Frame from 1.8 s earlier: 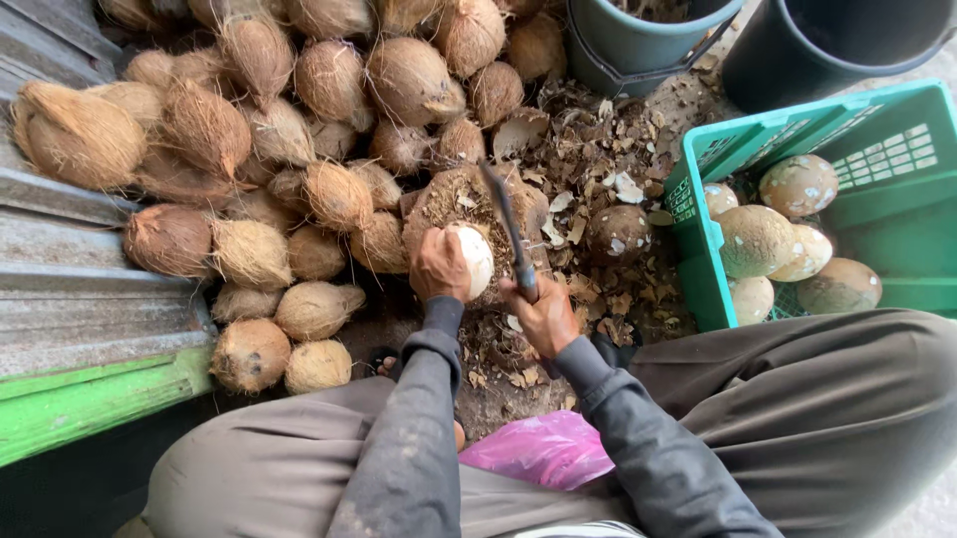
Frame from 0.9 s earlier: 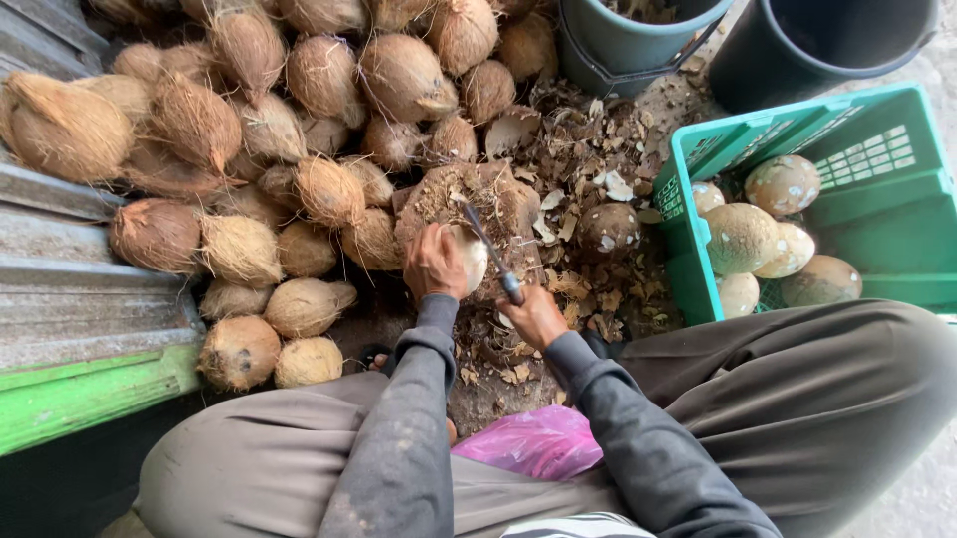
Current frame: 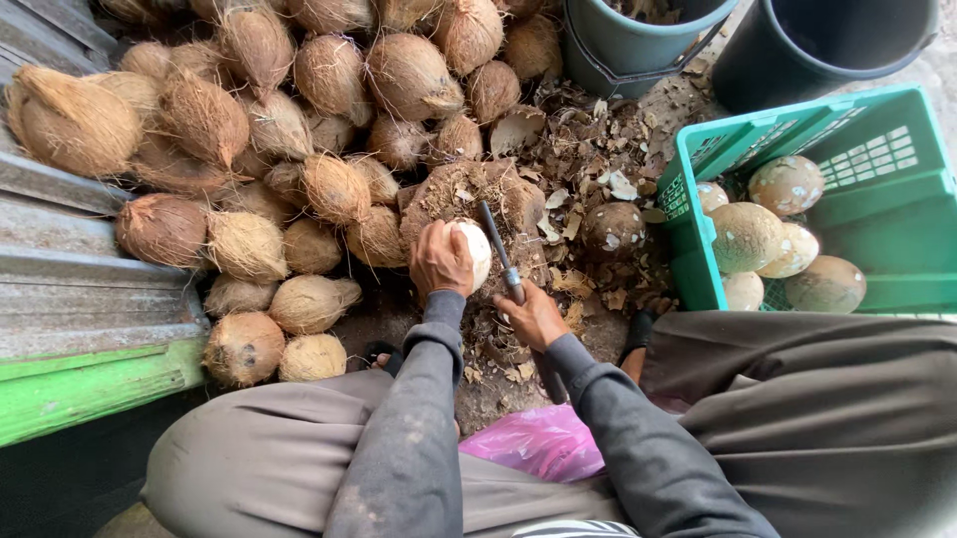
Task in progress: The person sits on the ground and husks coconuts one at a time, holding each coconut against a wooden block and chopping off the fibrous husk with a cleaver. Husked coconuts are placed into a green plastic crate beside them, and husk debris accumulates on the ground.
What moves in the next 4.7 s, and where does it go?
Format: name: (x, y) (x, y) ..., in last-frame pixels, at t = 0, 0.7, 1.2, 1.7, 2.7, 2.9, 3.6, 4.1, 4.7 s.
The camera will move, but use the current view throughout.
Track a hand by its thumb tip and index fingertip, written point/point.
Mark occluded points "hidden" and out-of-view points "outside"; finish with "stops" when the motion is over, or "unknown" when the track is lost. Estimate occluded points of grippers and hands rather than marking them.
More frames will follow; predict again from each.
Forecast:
cleaver with dark handle: (507, 265) (525, 234) (521, 250) (533, 246) (500, 267) (499, 277) (506, 266) (531, 262) (520, 262)
right hand: (496, 300)/(511, 304) (504, 275)/(515, 291) (498, 283)/(514, 302) (513, 276)/(527, 289) (496, 308)/(516, 321) (494, 307)/(514, 321) (500, 310)/(518, 319) (518, 297)/(538, 304) (505, 295)/(518, 307)

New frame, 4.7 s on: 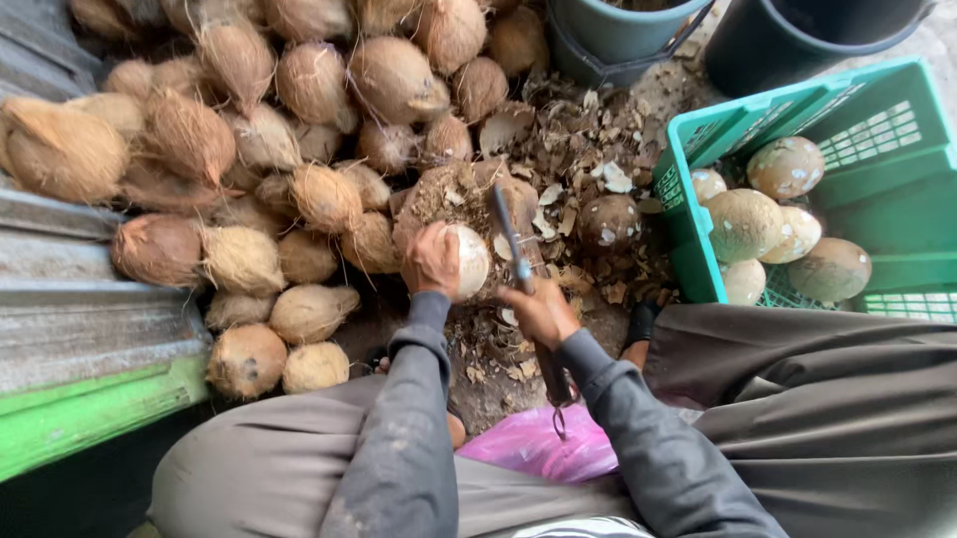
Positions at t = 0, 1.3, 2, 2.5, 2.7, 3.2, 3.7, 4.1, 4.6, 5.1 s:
cleaver with dark handle: (517, 259) (566, 224) (506, 273) (535, 256) (507, 269) (532, 260) (511, 265) (511, 264) (503, 273) (529, 241)
left hand: (447, 230)/(442, 225) (456, 251)/(427, 228) (436, 223)/(437, 235) (440, 228)/(438, 240) (440, 230)/(439, 242) (449, 231)/(444, 234) (443, 221)/(435, 218) (435, 228)/(427, 226) (448, 225)/(437, 223) (454, 228)/(436, 220)
right hand: (504, 293)/(518, 304) (546, 253)/(558, 264) (512, 298)/(524, 302) (523, 285)/(530, 296) (514, 293)/(521, 296) (516, 290)/(527, 307) (500, 295)/(512, 308) (508, 294)/(522, 309) (498, 303)/(515, 318) (510, 281)/(525, 297)

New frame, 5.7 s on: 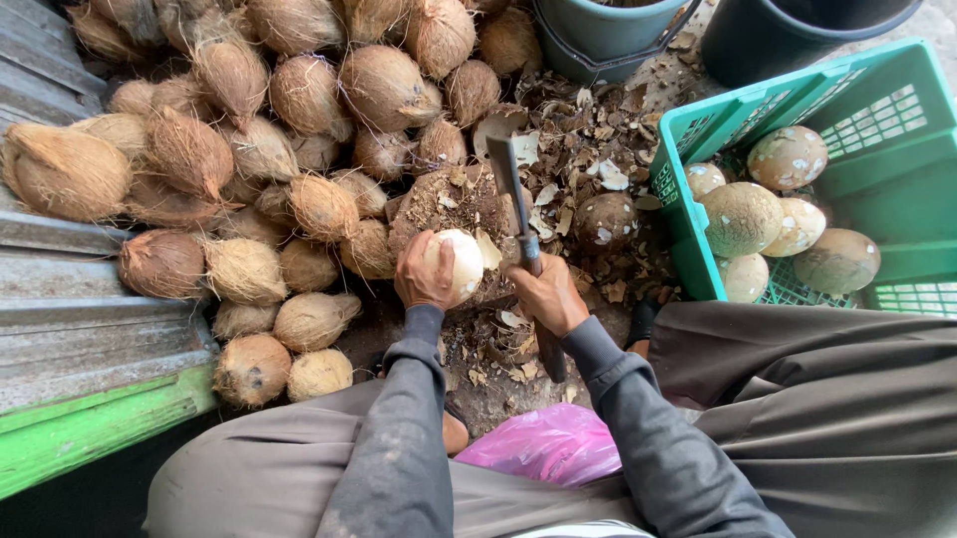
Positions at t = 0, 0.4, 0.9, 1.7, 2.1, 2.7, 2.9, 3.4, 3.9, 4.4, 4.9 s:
cleaver with dark handle: (525, 232) (519, 254) (499, 274) (506, 269) (506, 255) (491, 285) (488, 279) (491, 279) (504, 266) (494, 276) (522, 266)
left hand: (445, 239)/(428, 231) (459, 271)/(433, 245) (437, 234)/(430, 243) (432, 238)/(432, 247) (437, 237)/(433, 244) (425, 228)/(433, 253) (428, 226)/(434, 251) (439, 222)/(435, 241) (437, 225)/(428, 242) (436, 226)/(423, 242) (435, 226)/(416, 238)
right hand: (505, 272)/(520, 288) (510, 287)/(524, 296) (494, 304)/(510, 318) (497, 303)/(508, 318) (500, 292)/(515, 309) (498, 310)/(515, 316) (501, 308)/(515, 311) (502, 307)/(516, 311) (511, 297)/(523, 309) (505, 301)/(513, 306) (513, 300)/(523, 311)

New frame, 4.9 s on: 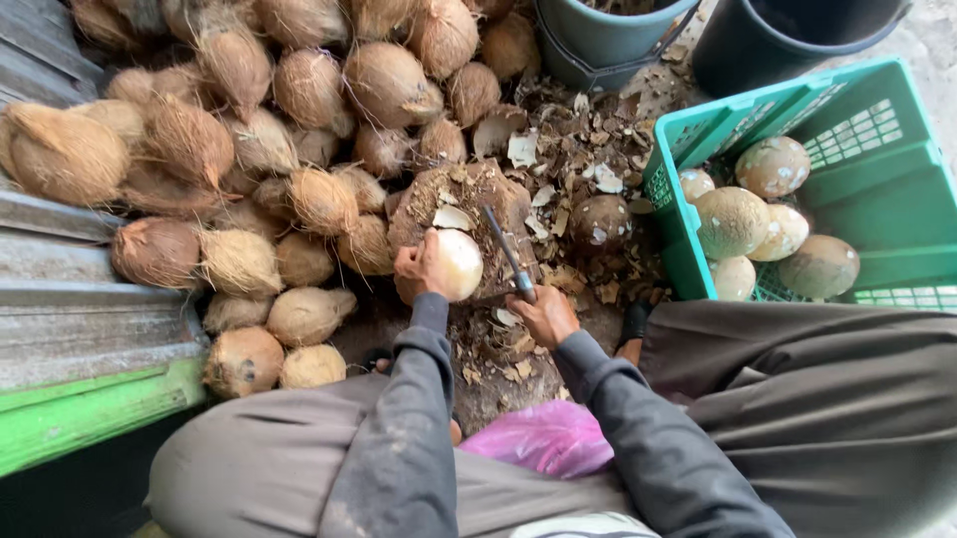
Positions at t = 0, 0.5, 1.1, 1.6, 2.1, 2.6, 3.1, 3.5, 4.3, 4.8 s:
cleaver with dark handle: (516, 267) (491, 268) (501, 272) (502, 257) (509, 252) (490, 271) (504, 249) (490, 266) (497, 252) (468, 275)
pale peeled coconut: (449, 265) (440, 267) (440, 266) (436, 267) (439, 269) (435, 270) (431, 276) (431, 286) (429, 265) (431, 260)
left hand: (431, 225)/(411, 238) (415, 239)/(419, 240) (419, 235)/(420, 241) (434, 239)/(419, 237) (435, 241)/(417, 237) (447, 248)/(399, 243) (441, 248)/(415, 240) (444, 284)/(414, 263) (452, 302)/(411, 234) (451, 291)/(412, 236)
right hand: (506, 300)/(517, 311) (487, 298)/(502, 311) (496, 305)/(505, 317) (492, 293)/(508, 308) (492, 292)/(509, 307) (488, 304)/(503, 306) (495, 285)/(502, 284) (485, 296)/(501, 310) (493, 285)/(498, 282) (473, 301)/(480, 301)

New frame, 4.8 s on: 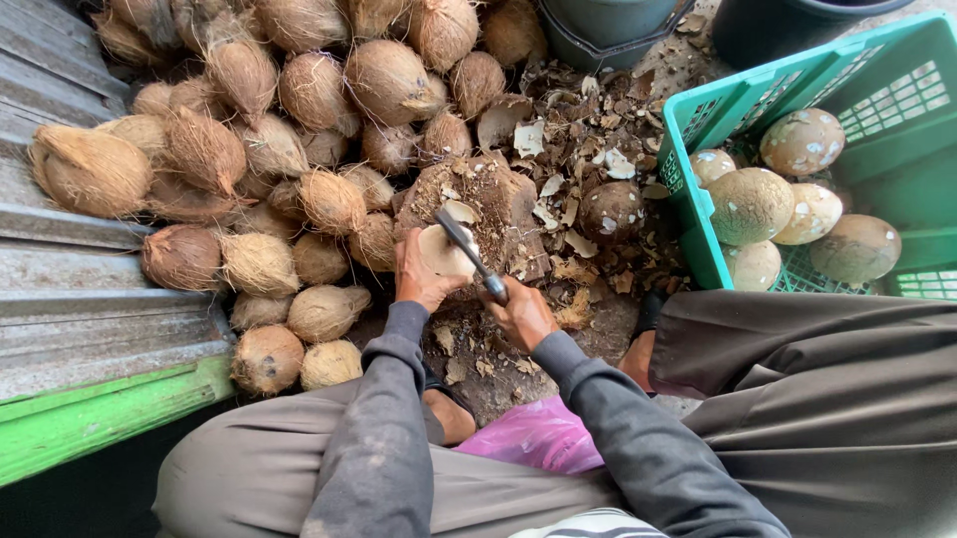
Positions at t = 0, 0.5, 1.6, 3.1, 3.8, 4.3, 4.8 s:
cleaver with dark handle: (481, 267) (503, 264) (510, 253) (505, 260) (485, 277) (556, 241) (522, 198)
pale peeled coconut: (446, 254) (445, 254) (458, 252) (754, 121) (764, 141) stops
golden-brown fibrous coconut: (332, 202) (332, 202) (332, 202) (332, 202) (346, 202) (355, 212) (442, 232)
left hand: (467, 283)/(426, 231) (466, 280)/(421, 228) (482, 278)/(424, 222) (760, 192)/(708, 140) (353, 209)/(310, 233) (374, 208)/(322, 226) (459, 272)/(429, 201)
right hand: (487, 294)/(495, 293) (495, 288)/(501, 293) (510, 283)/(522, 286) (508, 291)/(522, 298) (489, 309)/(504, 314) (546, 282)/(555, 286) (514, 241)/(520, 231)

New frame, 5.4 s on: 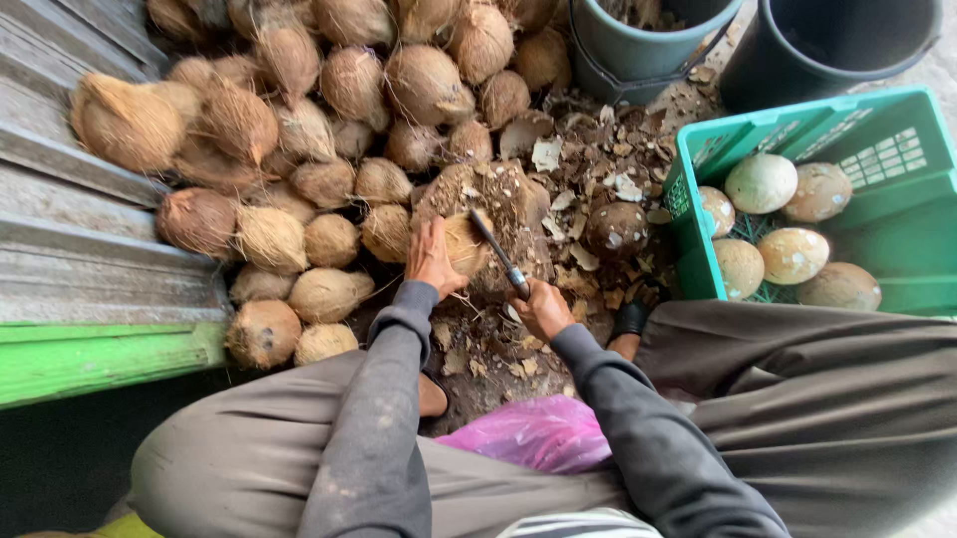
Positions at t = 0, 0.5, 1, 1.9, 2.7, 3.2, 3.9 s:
cleaver with dark handle: (505, 262) (511, 268) (557, 203) (521, 263) (599, 184) (599, 204) (514, 275)
left hand: (465, 279)/(435, 214) (473, 279)/(443, 208) (432, 224)/(434, 243) (437, 227)/(438, 234) (446, 234)/(445, 242) (446, 234)/(441, 241) (452, 233)/(434, 245)
right hand: (510, 278)/(515, 284) (508, 303)/(510, 311) (534, 252)/(545, 272) (515, 287)/(519, 290) (559, 248)/(562, 251) (552, 249)/(556, 270) (513, 305)/(525, 313)

